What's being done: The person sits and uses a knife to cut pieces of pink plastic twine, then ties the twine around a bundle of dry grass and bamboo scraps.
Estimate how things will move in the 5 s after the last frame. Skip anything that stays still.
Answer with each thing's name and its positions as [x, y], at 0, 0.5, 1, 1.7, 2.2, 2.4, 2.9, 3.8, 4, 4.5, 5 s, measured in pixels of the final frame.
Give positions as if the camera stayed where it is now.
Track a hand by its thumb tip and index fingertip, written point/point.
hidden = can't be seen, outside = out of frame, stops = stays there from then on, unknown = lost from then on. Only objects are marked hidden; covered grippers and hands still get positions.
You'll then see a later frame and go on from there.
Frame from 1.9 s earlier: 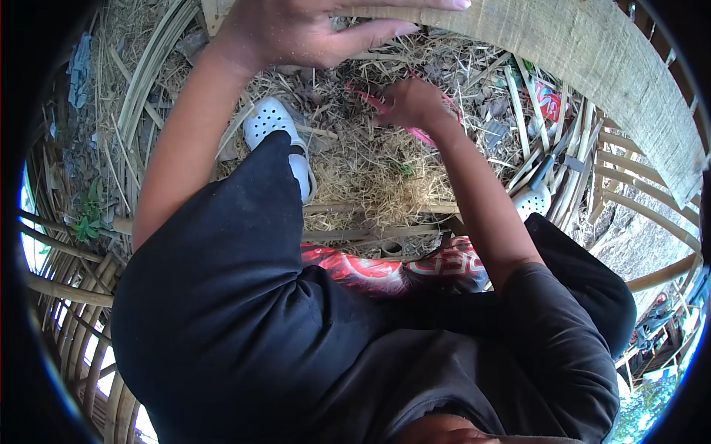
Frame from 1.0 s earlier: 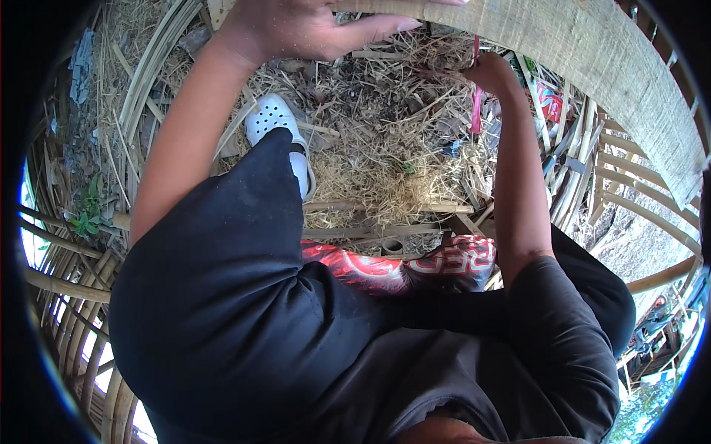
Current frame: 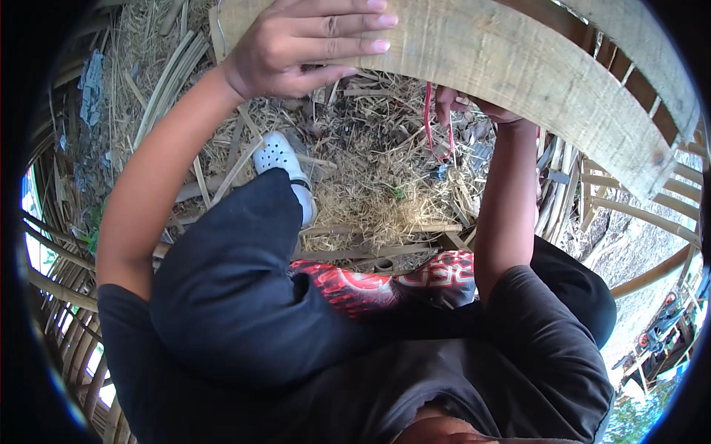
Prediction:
slatted wooden crate: [500, 55] [547, 64] outside outside outside outside outside hidden hidden hidden hidden
looped strand of pink twine: [429, 117] [427, 106] [427, 106] [427, 106] [427, 106] [427, 106] [461, 97] [439, 111] [439, 111] [448, 119] [443, 107]
clump of dry grass and bamboo scraps: [372, 144] [372, 144] [372, 144] [372, 144] [372, 144] [372, 144] [423, 120] [354, 152] [345, 150] [425, 91] [364, 151]
left hand: [348, 63]/[379, 44] [348, 27]/[403, 2] unknown
right hand: [494, 54]/[452, 76] [513, 57]/[460, 58] unknown

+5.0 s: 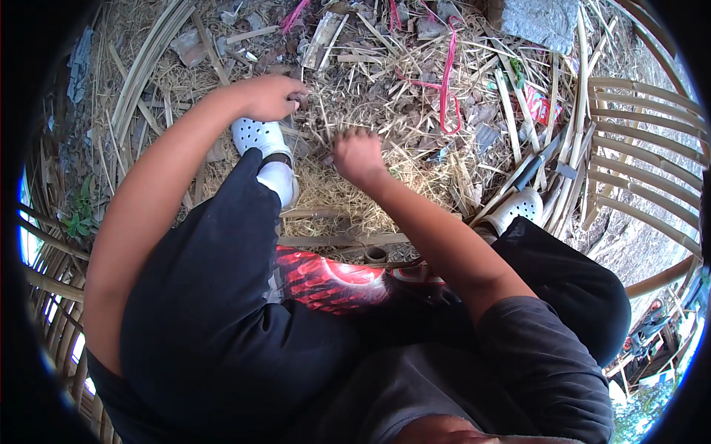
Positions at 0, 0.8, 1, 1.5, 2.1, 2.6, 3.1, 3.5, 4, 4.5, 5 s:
long knife with dark handle: [538, 163] [538, 163] [538, 163] [538, 163] [538, 163] [538, 163] [538, 163] [538, 163] [538, 163] [538, 163] [569, 149]
clump of dry grass and bamboo scraps: [355, 128] [456, 65] [475, 63] [437, 67] [408, 61] [368, 102] [371, 99] [401, 76] [409, 56] [407, 86] [407, 86]
left hand: [295, 106]/[303, 94] [287, 109]/[301, 101] [293, 108]/[305, 98] [295, 109]/[304, 96] [292, 104]/[303, 91] [287, 108]/[301, 96] [287, 113]/[298, 99] [284, 110]/[301, 101] [282, 111]/[290, 96] [295, 101]/[304, 85] [297, 91]/[308, 76]
right hand: [336, 152]/[348, 145] [466, 53]/[472, 50] [481, 55]/[488, 52] [490, 42]/[500, 40] [388, 77]/[400, 38] [337, 142]/[351, 112] [322, 131]/[345, 127] [366, 76]/[376, 60] [391, 68]/[390, 57] [519, 149]/[538, 159] [582, 157]/[580, 157]

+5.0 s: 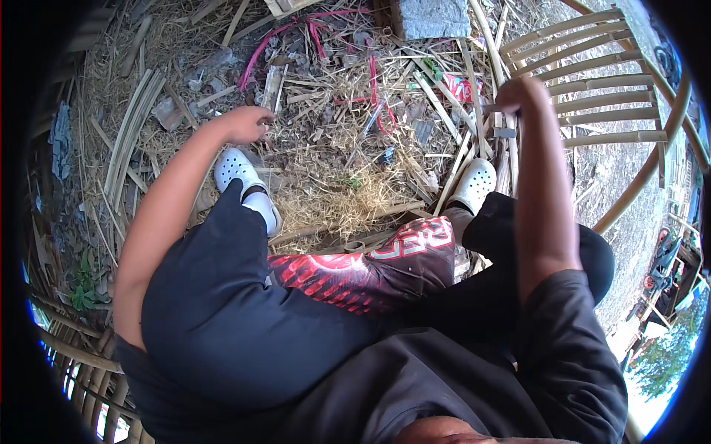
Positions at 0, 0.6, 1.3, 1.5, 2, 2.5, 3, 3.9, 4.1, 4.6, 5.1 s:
long knife with dark handle: [494, 109] [381, 104] [385, 40] [378, 64] [388, 123] [386, 105] [371, 160] [345, 143] [337, 112] [350, 142] [354, 126]
clump of dry grass and bamboo scraps: [344, 105] [351, 98] [349, 78] [340, 85] [351, 122] [356, 104] [317, 177] [345, 106] stops
left hand: [265, 130]/[272, 117] [257, 130]/[269, 111] [286, 146]/[292, 137] [281, 145]/[287, 136] [284, 143]/[289, 135] [282, 142]/[288, 134] [282, 144]/[287, 137] [285, 141]/[289, 134] [281, 142]/[285, 136] [267, 144]/[266, 144] [263, 150]/[264, 150]
right hand: [507, 110]/[508, 113] [396, 95]/[390, 98] [400, 48]/[394, 44] [391, 69]/[384, 64] [405, 123]/[400, 117] [398, 108]/[394, 106] [389, 150]/[387, 147] [373, 139]/[352, 136] [366, 115]/[351, 108] [362, 139]/[358, 133] [368, 124]/[368, 120]

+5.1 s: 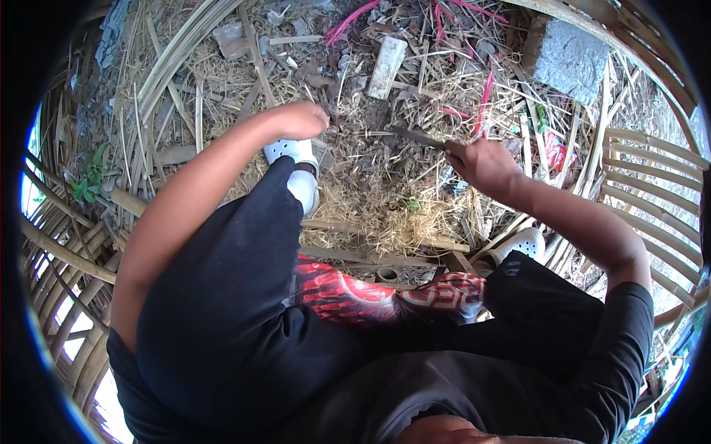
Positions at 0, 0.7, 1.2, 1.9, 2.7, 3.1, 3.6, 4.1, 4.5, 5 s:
long knife with dark handle: [433, 142] [452, 149] [439, 98] [458, 101] [449, 144] [467, 77] [438, 172] [475, 119] [481, 117] [481, 116]
knotted multi-strand pink twine: [367, 9] [367, 9] [367, 9] [367, 9] [367, 9] [406, 29] [402, 34] [402, 34] [402, 34] [408, 50]
short pale wood block: [387, 68] [387, 68] [387, 68] [377, 99] [378, 124] [380, 102] [360, 156] [353, 128] stops
clump of dry grass and bamboo scraps: [439, 120] [445, 126] [451, 130] stops
left hand: [323, 128]/[323, 125] [333, 128]/[333, 122] [337, 129]/[339, 122] [336, 129]/[340, 121] [336, 128]/[338, 122] [337, 127]/[339, 122] [334, 128]/[338, 121] [314, 89]/[322, 90] [396, 81]/[407, 77] [404, 94]/[395, 98]
right hand: [452, 151]/[452, 144] [473, 162]/[471, 149] [460, 116]/[460, 107] [477, 112]/[476, 106] [463, 159]/[463, 149] [481, 99]/[483, 92] [460, 186]/[457, 174] [496, 143]/[495, 133] [511, 138]/[508, 137] [513, 135]/[511, 135]

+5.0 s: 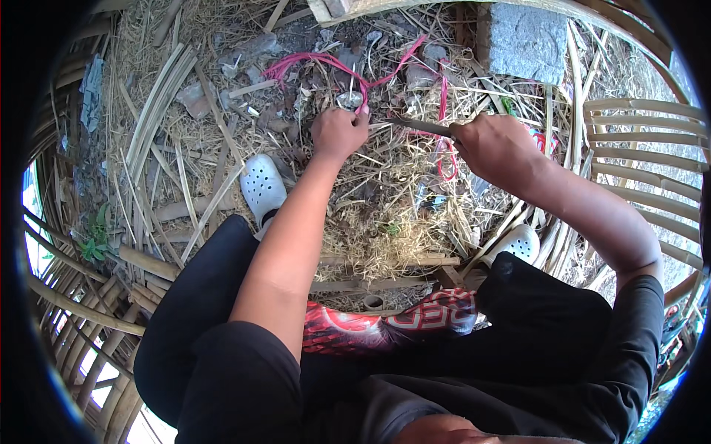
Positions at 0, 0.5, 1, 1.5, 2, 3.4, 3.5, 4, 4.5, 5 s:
long knife with dark handle: [435, 130] [435, 127] [429, 109] [431, 123] [434, 123] [432, 126] [430, 126] [432, 126] [439, 129] [428, 126]
knotted multi-strand pink twine: [355, 75] [352, 72] [348, 78] [345, 78] [350, 79] [350, 85] [346, 86] [348, 91] stops
left hand: [363, 120]/[356, 126] [360, 112]/[357, 107] [346, 122]/[337, 115] [357, 116]/[359, 113] [359, 112]/[354, 111] [357, 120]/[356, 117] [358, 124]/[357, 121] [363, 139]/[361, 135] [379, 121]/[375, 125] [380, 133]/[371, 144]
right hand: [473, 142]/[473, 141] [472, 143]/[469, 141] [472, 141]/[470, 135] [464, 153]/[457, 144] [466, 155]/[463, 148] [467, 146]/[465, 141] [465, 142]/[466, 138] [464, 151]/[460, 141] [477, 155]/[455, 133] [466, 146]/[452, 123]

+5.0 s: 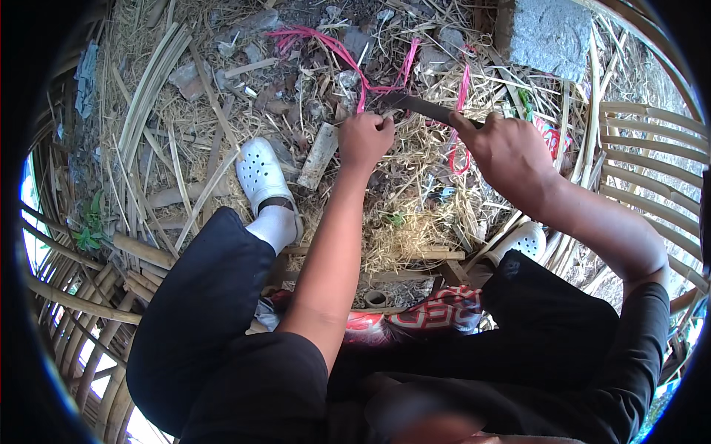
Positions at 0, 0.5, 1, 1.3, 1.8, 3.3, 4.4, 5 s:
long knife with dark handle: [442, 114] [457, 110] [441, 83] stops
knotted multi-strand pink twine: [358, 71] [358, 72] [356, 78] [360, 79] [356, 85] [304, 108] [315, 110] [320, 106]
left hand: [387, 118]/[378, 129] [375, 120]/[385, 112] [383, 133]/[398, 123] [384, 140]/[395, 130] [375, 130]/[361, 95] [358, 105]/[350, 108] [339, 112]/[344, 117] [348, 112]/[347, 117]
right hand: [484, 139]/[470, 114] [493, 139]/[482, 115] [489, 113]/[466, 86] [439, 109]/[429, 97] [435, 112]/[426, 107] [380, 99]/[380, 98] [407, 133]/[400, 120] [407, 146]/[402, 126]

